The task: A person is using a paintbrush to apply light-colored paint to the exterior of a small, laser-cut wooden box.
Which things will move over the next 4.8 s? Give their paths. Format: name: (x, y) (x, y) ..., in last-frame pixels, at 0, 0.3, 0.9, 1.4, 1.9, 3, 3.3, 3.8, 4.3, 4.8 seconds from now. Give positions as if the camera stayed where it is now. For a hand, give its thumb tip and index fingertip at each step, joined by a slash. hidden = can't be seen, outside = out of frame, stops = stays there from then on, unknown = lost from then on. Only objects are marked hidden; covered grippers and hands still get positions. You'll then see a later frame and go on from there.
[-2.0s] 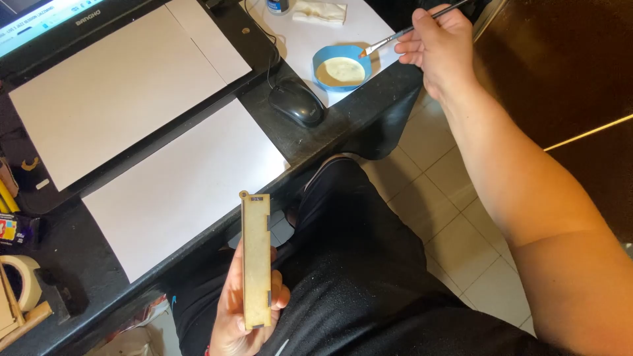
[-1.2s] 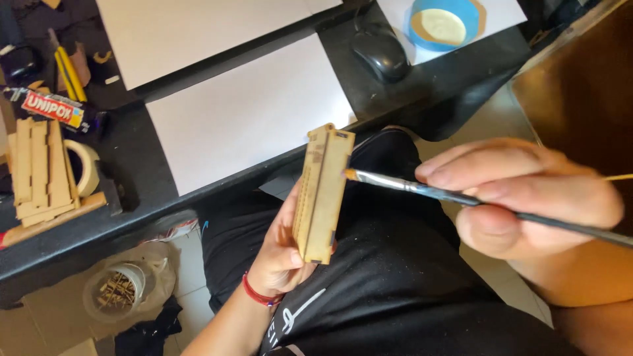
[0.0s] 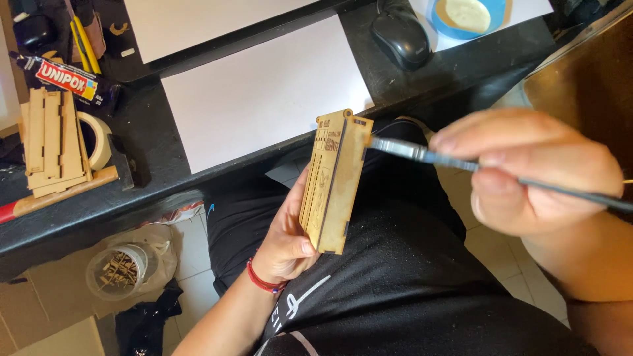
laser-cut wooden box: (335, 183) (338, 186) (338, 186) (337, 186) (341, 190) (340, 192) (342, 194) (341, 196) (342, 192) (337, 191)
black-handled paintbrush: (500, 174) (492, 177) (481, 214) (497, 198) (511, 162) (509, 225) (526, 186) (520, 198) (508, 181) (491, 200)
left hand: (312, 248)/(319, 163) (315, 251)/(324, 163) (317, 250)/(323, 163) (315, 252)/(321, 164) (316, 257)/(324, 164) (318, 256)/(323, 165) (320, 259)/(327, 167) (318, 260)/(326, 167) (317, 256)/(324, 165) (319, 254)/(320, 167)
right hand: (488, 176)/(498, 154) (466, 173)/(477, 155) (440, 217)/(444, 207) (449, 189)/(464, 177) (483, 164)/(481, 147) (463, 220)/(472, 209) (495, 193)/(519, 171) (484, 188)/(504, 173) (483, 174)/(495, 179) (439, 198)/(457, 185)

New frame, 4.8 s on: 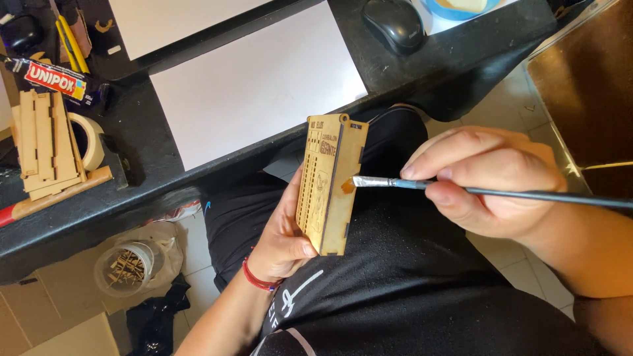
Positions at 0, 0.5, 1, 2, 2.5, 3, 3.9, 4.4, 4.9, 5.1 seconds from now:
laser-cut wooden box: (331, 185) (336, 180) (343, 183) (328, 182) (327, 183) (330, 150) (322, 146) (278, 138) (262, 138) (265, 138)
black-handled paintbrush: (485, 192) (488, 217) (475, 266) outside outside (459, 93) (410, 121) (382, 108) (369, 105) (389, 111)
left hand: (313, 250)/(314, 161) (315, 244)/(320, 158) (319, 248)/(325, 157) (315, 238)/(317, 157) (315, 239)/(318, 157) (314, 218)/(318, 145) (303, 218)/(308, 149) (262, 209)/(303, 157) (235, 219)/(297, 171) (234, 222)/(298, 172)
right hand: (431, 191)/(449, 177) (436, 217)/(449, 198) (445, 274)/(467, 255) outside outside (467, 77)/(455, 95) (415, 103)/(405, 122) (393, 88)/(384, 104) (369, 104)/(366, 97) (386, 114)/(386, 102)

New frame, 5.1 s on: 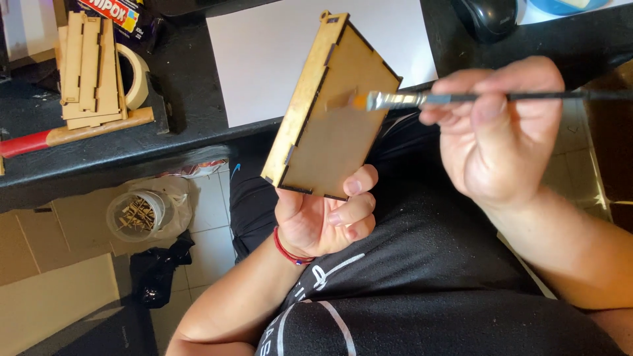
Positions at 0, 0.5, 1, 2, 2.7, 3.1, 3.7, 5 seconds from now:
laser-cut wooden box: (331, 107) (337, 110) (343, 118) (345, 132) (351, 130) (352, 127) (357, 121) (363, 144)
black-handled paintbrush: (490, 97) (473, 159) (468, 201) (543, 146) (496, 206) (479, 203) (468, 253) (601, 166)
left hand: (284, 190)/(356, 149) (289, 198)/(356, 174) (288, 208)/(359, 179) (290, 212)/(367, 170) (295, 207)/(358, 187) (294, 213)/(361, 192) (302, 207)/(375, 178) (314, 206)/(379, 183)
right hand: (486, 99)/(486, 87) (454, 165)/(462, 149) (434, 220)/(437, 202) (511, 138)/(510, 118) (458, 215)/(466, 204) (446, 213)/(450, 199) (423, 259)/(423, 240) (558, 143)/(571, 125)

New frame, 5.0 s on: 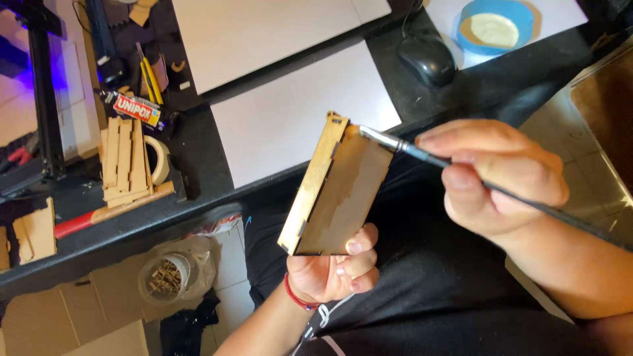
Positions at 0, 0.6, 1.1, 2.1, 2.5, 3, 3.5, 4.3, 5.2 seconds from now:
laser-cut wooden box: (335, 188) (333, 189) (339, 196) (340, 188) (339, 185) (341, 181) (342, 174) (342, 197) (344, 196)
black-handled paintbrush: (490, 185) (485, 200) (497, 227) (488, 232) (461, 275) (475, 223) (468, 224) outside outside
left hand: (302, 245)/(355, 218) (300, 249)/(355, 214) (297, 248)/(364, 216) (304, 239)/(356, 222) (309, 238)/(356, 224) (313, 242)/(362, 217) (308, 240)/(362, 210) (338, 252)/(359, 195) (332, 241)/(354, 187)
right hand: (454, 173)/(465, 157) (438, 186)/(453, 179) (445, 219)/(460, 213) (455, 232)/(462, 222) (420, 274)/(423, 258) (452, 214)/(456, 209) (445, 217)/(443, 201) outside outside

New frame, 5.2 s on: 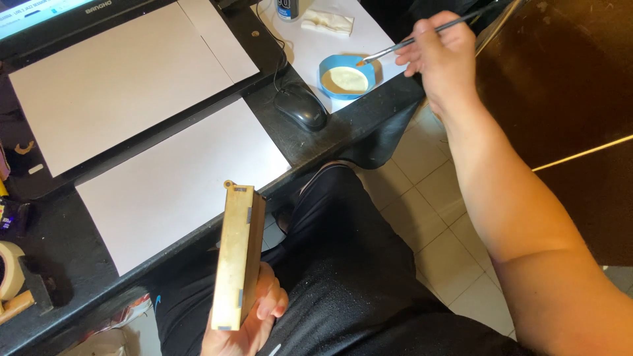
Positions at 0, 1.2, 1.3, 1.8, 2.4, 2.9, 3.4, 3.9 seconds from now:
laser-cut wooden box: (238, 256) (247, 254) (248, 254) (255, 253) (247, 251) (251, 250) (250, 248) (244, 241)
black-handled paintbrush: (425, 35) (375, 51) (374, 51) (420, 42) (410, 40) (380, 49) (415, 110) (340, 256)
left hand: (230, 311)/(250, 243) (250, 315)/(229, 233) (251, 315)/(230, 232) (257, 315)/(235, 235) (252, 315)/(228, 235) (253, 313)/(232, 235) (254, 317)/(234, 229) (238, 321)/(231, 231)
right hand: (421, 21)/(420, 32) (356, 61)/(372, 64) (357, 60)/(363, 54) (420, 25)/(417, 44) (402, 30)/(405, 43) (368, 42)/(373, 57) (431, 91)/(415, 110) (354, 265)/(348, 245)

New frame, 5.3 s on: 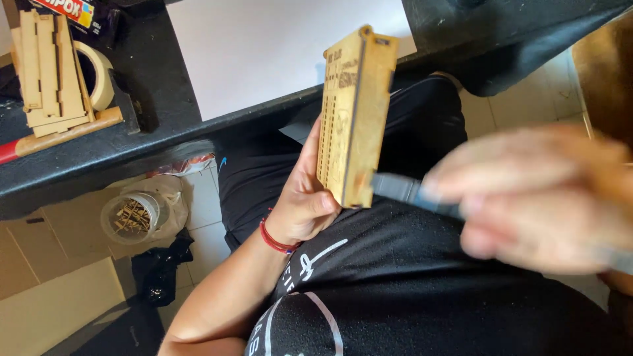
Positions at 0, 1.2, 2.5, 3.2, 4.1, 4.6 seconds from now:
laser-cut wooden box: (355, 118) (370, 128) (373, 163) (365, 165) (374, 172) (373, 166)
black-handled paintbrush: (500, 222) (509, 205) (469, 310) (526, 238) (581, 248) (595, 212)
left hand: (334, 203)/(332, 113) (341, 211)/(343, 112) (314, 228)/(362, 138) (313, 224)/(367, 135) (335, 237)/(363, 135) (338, 234)/(359, 129)
right hand: (469, 233)/(476, 204) (488, 240)/(505, 198) (459, 353)/(457, 309) (520, 277)/(523, 221) (532, 298)/(579, 268) (554, 275)/(592, 235)

